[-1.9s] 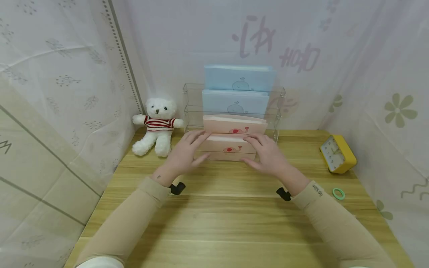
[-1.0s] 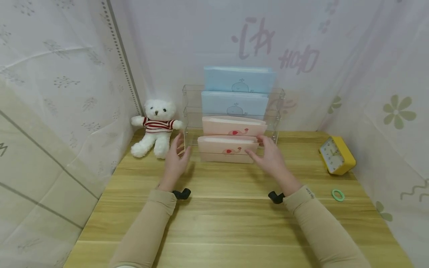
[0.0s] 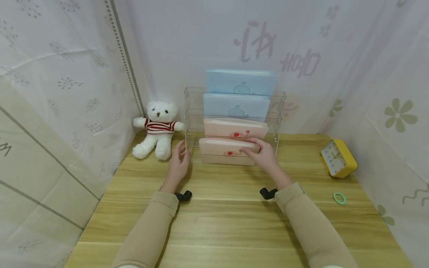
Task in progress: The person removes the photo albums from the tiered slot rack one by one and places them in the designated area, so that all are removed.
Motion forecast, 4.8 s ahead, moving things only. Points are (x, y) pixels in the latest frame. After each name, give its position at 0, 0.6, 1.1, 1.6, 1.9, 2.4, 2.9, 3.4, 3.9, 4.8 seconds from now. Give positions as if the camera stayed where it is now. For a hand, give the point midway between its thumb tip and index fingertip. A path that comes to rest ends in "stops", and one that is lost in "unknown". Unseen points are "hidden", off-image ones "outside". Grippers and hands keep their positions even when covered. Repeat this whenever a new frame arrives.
pink elephant photo album: (229, 151) (229, 151) (229, 144) (231, 159) (231, 170) (231, 179) (229, 189) (230, 195) (230, 199) (228, 203)
right hand: (238, 144) (237, 145) (242, 139) (245, 147) (243, 156) (241, 162) (238, 172) (238, 179) (239, 183) (236, 190)

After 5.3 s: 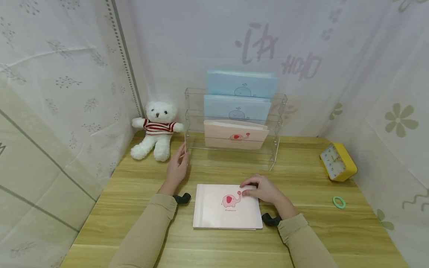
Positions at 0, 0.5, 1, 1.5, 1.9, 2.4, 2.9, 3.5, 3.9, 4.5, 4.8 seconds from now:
pink elephant photo album: (235, 135) (235, 135) (235, 135) (235, 135) (235, 134) (234, 135) (233, 134) (236, 131) (232, 150) (231, 164) (231, 166)
right hand: (236, 192) (241, 175) (258, 132) (249, 125) (243, 127) (243, 128) (244, 126) (252, 122) (245, 138) (240, 152) (241, 154)

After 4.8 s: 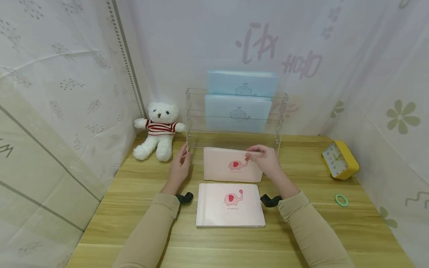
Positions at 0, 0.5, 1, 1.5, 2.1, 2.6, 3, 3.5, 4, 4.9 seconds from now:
pink elephant photo album: (233, 165) (231, 170) (230, 177) (230, 184) stops
right hand: (242, 153) (239, 158) (236, 165) (235, 170) (235, 171) (235, 173) (236, 173) (236, 174) (242, 158) (265, 100)

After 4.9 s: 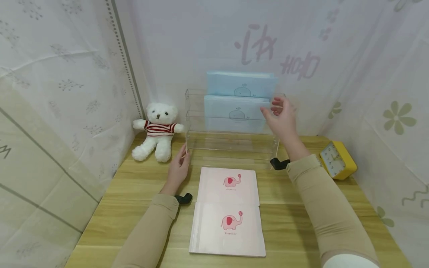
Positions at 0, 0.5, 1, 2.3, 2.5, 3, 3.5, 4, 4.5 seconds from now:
blue whale photo album: (236, 114) (236, 114) (236, 113) (238, 110) (241, 101) (271, 107) (298, 128) (318, 129) (313, 139)
right hand: (263, 101) (257, 98) (249, 98) (249, 97) (259, 90) (297, 107) (328, 139) (345, 145) (334, 151)

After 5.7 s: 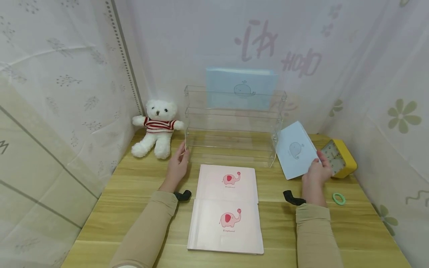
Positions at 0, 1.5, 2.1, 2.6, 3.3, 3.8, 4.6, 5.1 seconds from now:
blue whale photo album: (295, 150) (286, 152) (282, 152) stops
blue whale photo album: (241, 89) (241, 89) (241, 89) (241, 89) (241, 89) (238, 89) (245, 69) (255, 89)
right hand: (313, 154) (297, 161) (297, 152) (283, 101) (251, 69) (248, 75) (263, 58) (272, 85)

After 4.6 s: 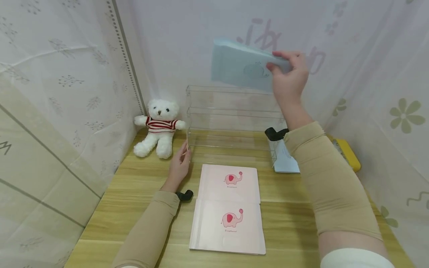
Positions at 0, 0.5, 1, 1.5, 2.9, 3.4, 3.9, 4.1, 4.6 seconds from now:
blue whale photo album: (247, 68) (256, 95) (265, 135) (280, 163) (297, 184) (296, 189) (295, 194) (295, 196) (296, 197)
right hand: (266, 57) (275, 84) (286, 127) (299, 156) (308, 170) (301, 173) (297, 177) (297, 179) (296, 182)

